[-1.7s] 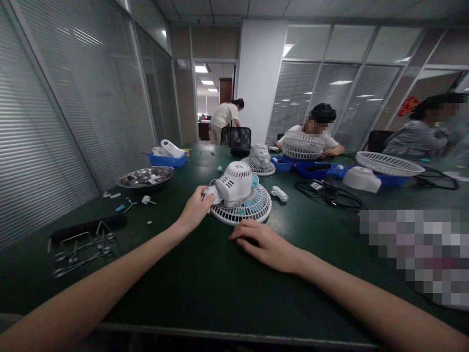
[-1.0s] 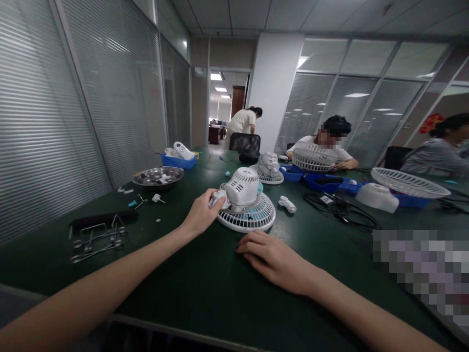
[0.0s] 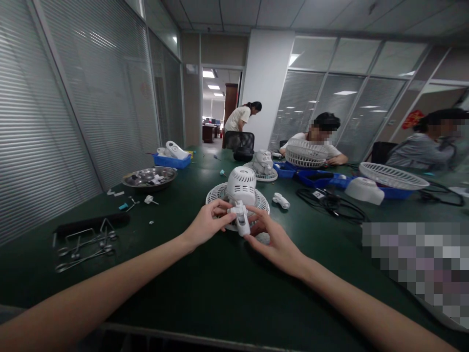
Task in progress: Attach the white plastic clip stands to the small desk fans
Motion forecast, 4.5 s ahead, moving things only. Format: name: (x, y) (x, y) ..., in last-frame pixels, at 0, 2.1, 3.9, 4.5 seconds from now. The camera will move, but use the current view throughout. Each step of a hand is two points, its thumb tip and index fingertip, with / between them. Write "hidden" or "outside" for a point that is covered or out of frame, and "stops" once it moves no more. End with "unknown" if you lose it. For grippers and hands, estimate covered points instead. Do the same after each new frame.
white desk fan head: (240, 194) (225, 206) (234, 199) (233, 197)
white desk fan head: (262, 166) (262, 166) (260, 168) (267, 178)
white plastic stand connector: (243, 222) (241, 213) (263, 210) (269, 197)
white knob screw: (233, 211) (231, 206) (256, 207) hidden
left hand: (237, 216)/(235, 211) (199, 191)/(201, 188) (262, 211)/(258, 216) (271, 190)/(275, 203)
right hand: (249, 239)/(246, 208) (282, 216)/(270, 211) (263, 174)/(270, 180) (270, 187)/(276, 194)

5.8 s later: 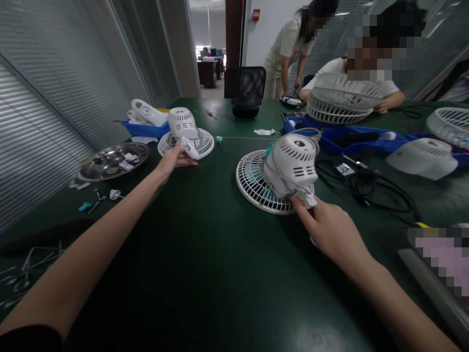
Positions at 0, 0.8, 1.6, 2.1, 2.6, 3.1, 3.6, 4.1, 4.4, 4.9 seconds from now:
white desk fan head: (282, 172) (281, 170) (281, 171) (282, 172) (259, 171) stops
white plastic stand connector: (191, 149) (185, 148) (183, 150) (200, 159) stops
teal knob screw: (219, 140) (219, 140) (219, 140) (219, 140) hidden hidden hidden (226, 178) (228, 183) (232, 231)
left hand: (179, 143)/(192, 149) (175, 143)/(179, 144) (172, 149)/(175, 144) (176, 155)/(179, 145) (226, 150)/(236, 142) (225, 148)/(233, 148) (218, 152)/(225, 152) (220, 195)/(236, 186) (217, 204)/(240, 190) (232, 223)/(242, 218)
right hand: (294, 202)/(301, 211) (290, 204)/(301, 216) (290, 204)/(302, 218) (291, 204)/(302, 216) (316, 188)/(319, 199) (298, 185)/(293, 180) (294, 173)/(289, 166) (305, 216)/(297, 202) (310, 224)/(297, 207) (296, 242)/(284, 231)

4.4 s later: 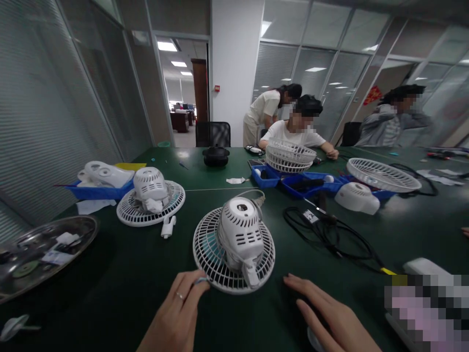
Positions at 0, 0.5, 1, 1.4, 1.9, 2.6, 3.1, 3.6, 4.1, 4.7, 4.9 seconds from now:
white desk fan head: (237, 242) (237, 242) (237, 242) (233, 240) (216, 265) stops
teal knob screw: (201, 281) outside hidden hidden hidden hidden outside stops
left hand: (190, 307)/(217, 280) (210, 345)/(223, 327) outside outside (155, 346)/(160, 321) (142, 330)/(144, 290) outside outside outside outside outside
right hand: (301, 315)/(283, 286) outside/(276, 335) (280, 340)/(291, 338) (240, 292)/(256, 286) (215, 351)/(227, 345) (244, 346)/(250, 340) (283, 306)/(260, 290) (273, 302)/(262, 260) (268, 308)/(266, 254) (255, 330)/(251, 280) (248, 321)/(248, 288)

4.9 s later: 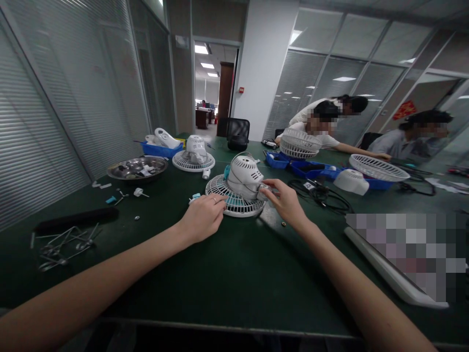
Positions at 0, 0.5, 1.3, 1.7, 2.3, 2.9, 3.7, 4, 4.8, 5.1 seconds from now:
white plastic stand connector: (270, 213) (267, 203) (247, 204) (241, 204) (232, 203) (229, 202) (234, 201) (243, 198) (230, 200) (230, 201)
teal knob screw: (192, 199) (192, 199) (196, 198) (200, 198) (212, 186) (211, 189) (215, 194) (222, 203) (217, 192) (215, 190)
left hand: (224, 211)/(228, 211) (195, 183)/(199, 184) (201, 200)/(194, 198) (204, 200)/(203, 194) (213, 191)/(216, 182) (215, 196)/(215, 179) (221, 201)/(222, 191) (227, 207)/(227, 202) (216, 193)/(221, 184) (217, 194)/(220, 181)
right hand: (262, 191)/(262, 185) (263, 188)/(265, 196) (254, 218)/(250, 200) (245, 217)/(246, 205) (234, 213)/(240, 203) (227, 220)/(237, 195) (234, 210)/(241, 200) (244, 197)/(246, 205) (234, 214)/(237, 190) (235, 215)/(237, 190)

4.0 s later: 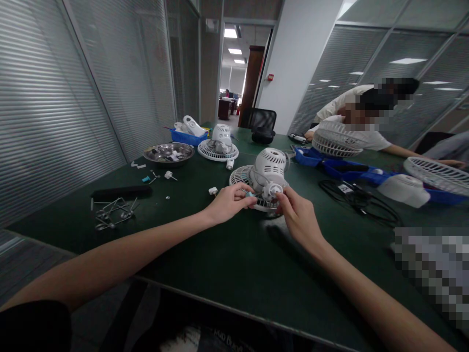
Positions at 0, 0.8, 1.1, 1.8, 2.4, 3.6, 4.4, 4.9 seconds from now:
white plastic stand connector: (273, 193) (259, 193) (259, 194) (263, 194) (261, 204) (269, 199) (262, 194) (261, 195)
teal knob screw: (250, 196) (244, 184) (244, 181) (248, 192) (246, 186) (252, 186) (241, 178) (246, 185)
left hand: (256, 200)/(255, 195) (244, 184)/(248, 176) (246, 186)/(249, 173) (250, 187)/(251, 197) (252, 189)/(250, 187) (258, 190)/(254, 185) (246, 180)/(244, 178) (248, 184)/(251, 185)
right hand: (276, 192)/(275, 201) (262, 208)/(266, 184) (263, 209)/(267, 184) (267, 207)/(268, 190) (267, 207)/(267, 200) (276, 194)/(274, 190) (262, 209)/(267, 187) (261, 212)/(265, 186)

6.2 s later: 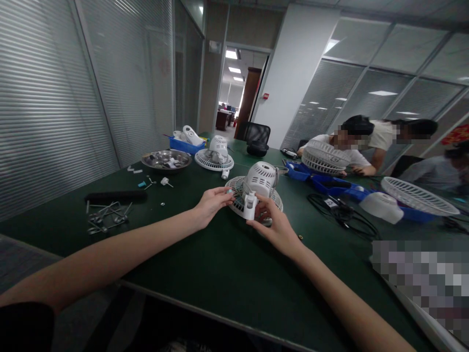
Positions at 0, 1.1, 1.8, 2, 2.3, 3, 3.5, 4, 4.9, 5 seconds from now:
teal knob screw: (231, 191) (234, 195) (240, 194) (237, 195) (237, 193) (236, 197) (239, 191) (235, 194) (243, 195) (241, 197)
left hand: (234, 194)/(234, 189) (235, 197)/(237, 195) (242, 196)/(245, 192) (239, 191)/(241, 190) (236, 194)/(236, 191) (238, 196)/(242, 190) (238, 192)/(243, 187) (232, 195)/(235, 188) (247, 206)/(249, 192) (249, 207)/(248, 193)

